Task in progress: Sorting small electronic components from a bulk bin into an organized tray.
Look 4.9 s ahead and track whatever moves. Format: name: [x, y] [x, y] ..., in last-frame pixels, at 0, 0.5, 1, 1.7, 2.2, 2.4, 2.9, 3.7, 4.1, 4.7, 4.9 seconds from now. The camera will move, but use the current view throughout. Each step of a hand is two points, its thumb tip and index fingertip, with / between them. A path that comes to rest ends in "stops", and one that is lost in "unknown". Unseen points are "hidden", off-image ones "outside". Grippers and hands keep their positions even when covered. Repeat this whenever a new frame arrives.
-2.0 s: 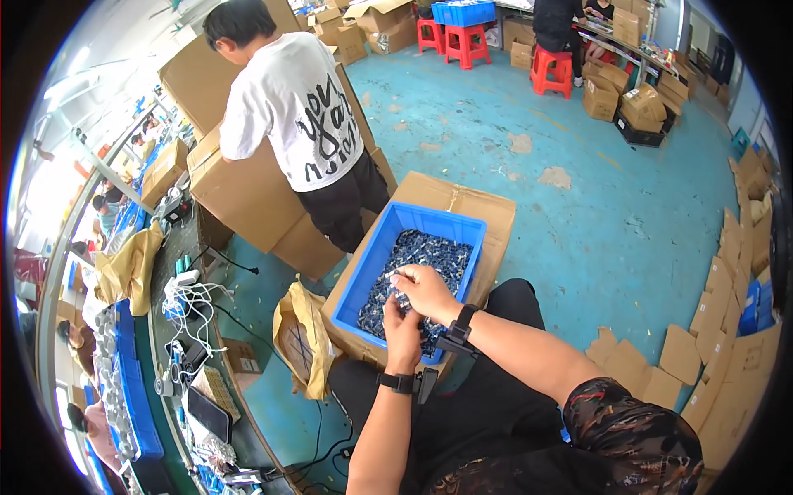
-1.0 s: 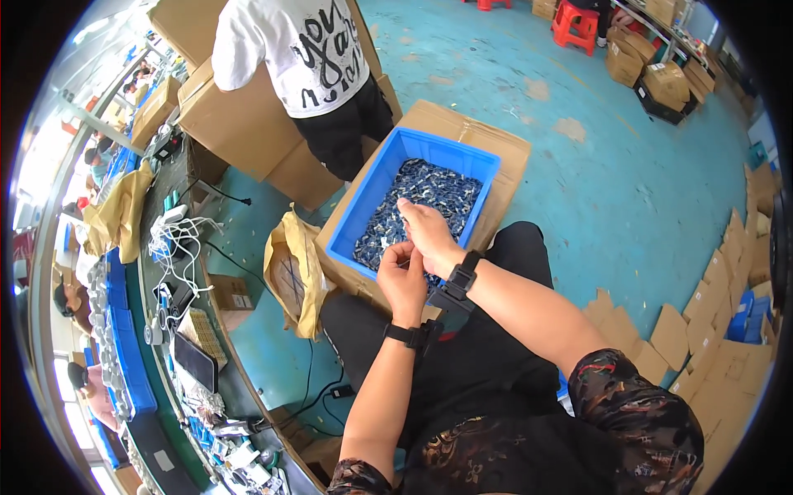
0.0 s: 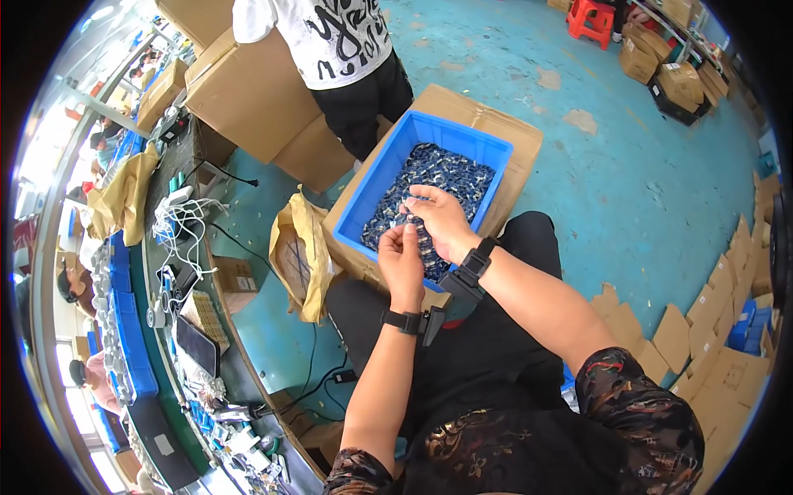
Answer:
left hand: [405, 225]/[407, 228] [404, 220]/[408, 224] [398, 220]/[404, 227] [400, 215]/[397, 223] [400, 206]/[401, 217] [399, 204]/[404, 213] [403, 227]/[372, 225] [387, 245]/[370, 251] [375, 242]/[364, 244] [369, 253]/[358, 253] [369, 253]/[357, 255]
right hand: [408, 201]/[408, 191] [411, 193]/[408, 193] [406, 215]/[403, 219] [414, 229]/[411, 229] [425, 225]/[422, 228] [425, 225]/[419, 224] [457, 216]/[461, 202] [454, 242]/[461, 228] [449, 235]/[455, 226] [446, 238]/[454, 234] [446, 237]/[453, 234]

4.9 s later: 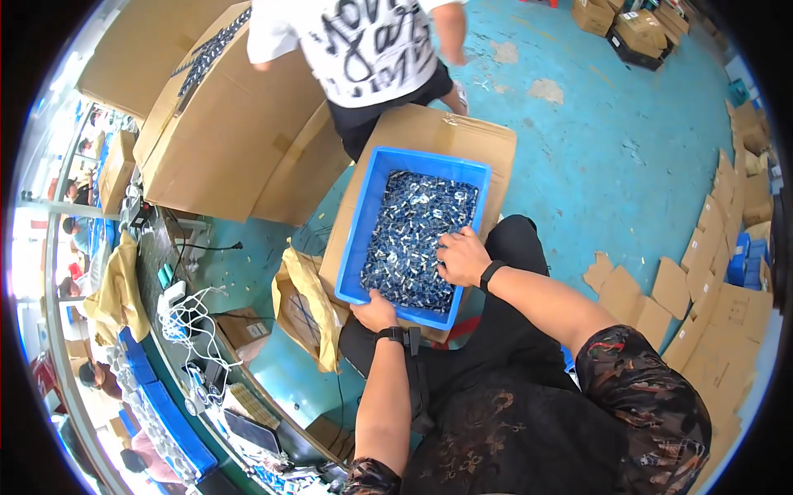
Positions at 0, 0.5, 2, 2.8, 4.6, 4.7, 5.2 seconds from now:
blue bin of small circuit boards: [415, 236] [416, 235] [418, 235] [418, 238] [413, 234] [413, 227] [409, 196]
right hand: [441, 267]/[447, 261] [443, 266]/[449, 261] [470, 221]/[455, 212] [412, 193]/[416, 188] [419, 183]/[420, 175] [432, 182]/[433, 178] [500, 173]/[493, 166]

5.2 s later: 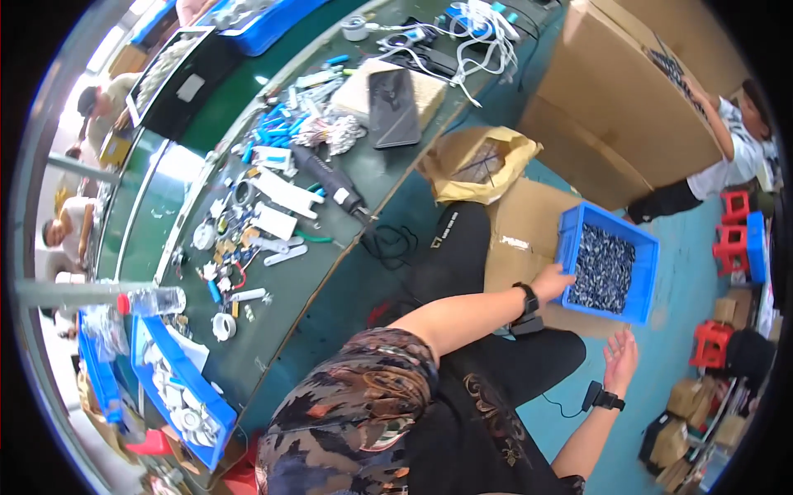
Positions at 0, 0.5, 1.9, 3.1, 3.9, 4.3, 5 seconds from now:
blue bin of small circuit boards: [606, 265] [607, 274] [600, 270] [582, 281] stops
left hand: [575, 275]/[573, 273] [572, 244]/[564, 209] [295, 305]/[277, 289] [309, 302]/[268, 285] [314, 301]/[270, 284] [317, 294]/[269, 284] [312, 317]/[266, 296]
right hand: [630, 335]/[626, 328] [561, 251]/[582, 237] [545, 319]/[556, 300] [541, 302]/[552, 272] [479, 294]/[482, 269] [517, 194]/[516, 183] [397, 216]/[407, 205]

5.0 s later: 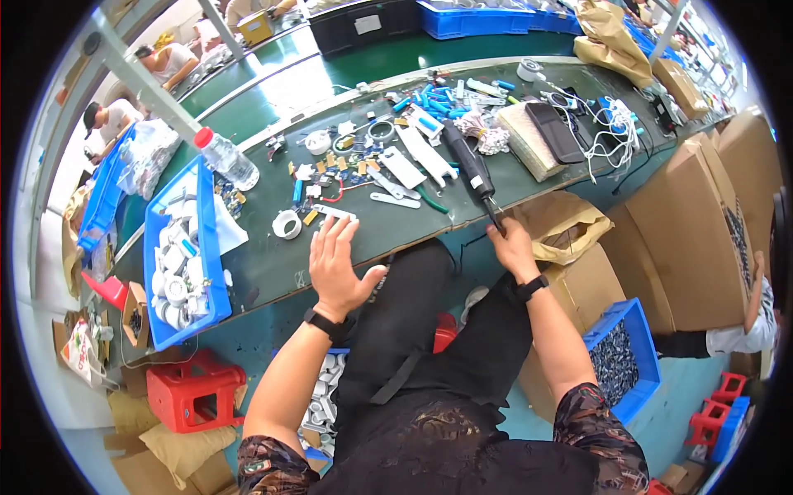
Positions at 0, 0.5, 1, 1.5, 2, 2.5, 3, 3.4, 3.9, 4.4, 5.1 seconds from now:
long white plastic housing: [425, 155] [425, 155] [424, 152] [429, 151] [449, 145] [446, 166] [495, 194] [377, 253] [320, 254] [323, 266] [298, 263]
flat white plastic cover: [401, 167] [401, 167] [401, 167] [401, 167] [401, 167] [401, 167] [401, 167] [401, 167] [401, 167] [404, 150] [303, 237]
flat white plastic cover: hidden hidden hidden hidden hidden [424, 180] [424, 180] [424, 180] [424, 180] [380, 203] [307, 244]
left hand: [389, 265]/[354, 223] [395, 275]/[372, 244] [386, 276]/[377, 260] [384, 271]/[376, 260] [353, 264]/[343, 248] [273, 316]/[261, 307] [255, 325]/[249, 326] [382, 261]/[369, 236] [329, 253]/[334, 239] [343, 259]/[337, 251] [329, 264]/[319, 247]
right hand: [487, 232]/[496, 229] [464, 211]/[469, 183] [452, 186]/[444, 151] [459, 170]/[449, 148] [470, 147]/[454, 148] [462, 176]/[451, 164] [506, 199]/[495, 186] [397, 260]/[394, 241] [443, 183]/[420, 168] [402, 173]/[420, 154] [330, 264]/[313, 227]

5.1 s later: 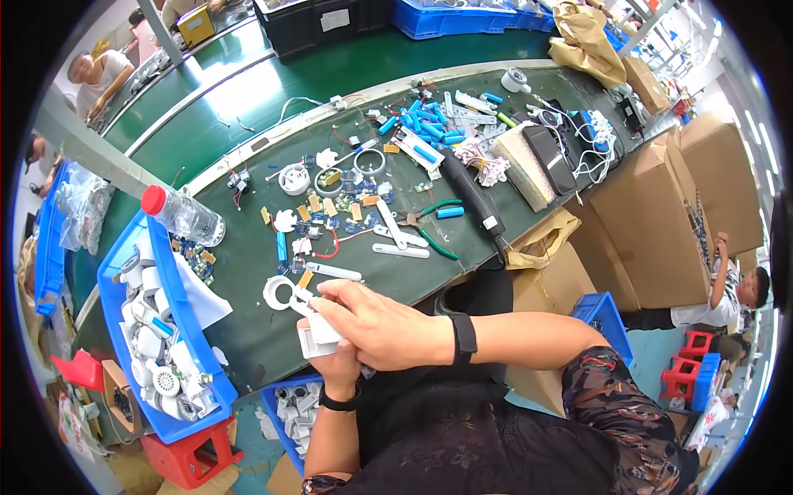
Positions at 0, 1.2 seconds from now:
flat white plastic cover: [315, 317] [338, 328]
flat white plastic cover: [326, 329] [364, 327]
right hand: [348, 338]/[323, 304] [418, 167]/[423, 153]

